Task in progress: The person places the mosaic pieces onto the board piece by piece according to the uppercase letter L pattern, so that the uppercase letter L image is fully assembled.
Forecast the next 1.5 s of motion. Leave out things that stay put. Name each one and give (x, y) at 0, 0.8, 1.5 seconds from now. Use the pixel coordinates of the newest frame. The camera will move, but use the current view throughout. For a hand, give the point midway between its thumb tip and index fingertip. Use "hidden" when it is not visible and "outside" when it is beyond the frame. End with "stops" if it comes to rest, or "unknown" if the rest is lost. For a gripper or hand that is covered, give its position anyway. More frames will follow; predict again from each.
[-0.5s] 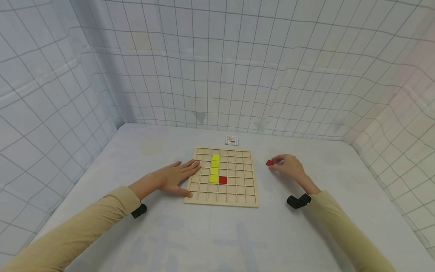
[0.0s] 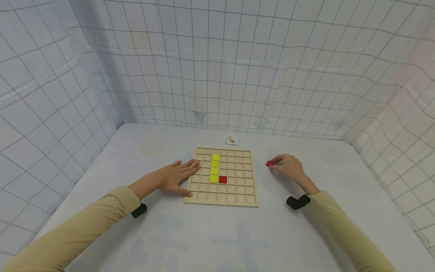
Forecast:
red square mosaic tile: (270, 163) (260, 163) (243, 170)
right hand: (264, 165) (254, 165) (238, 171)

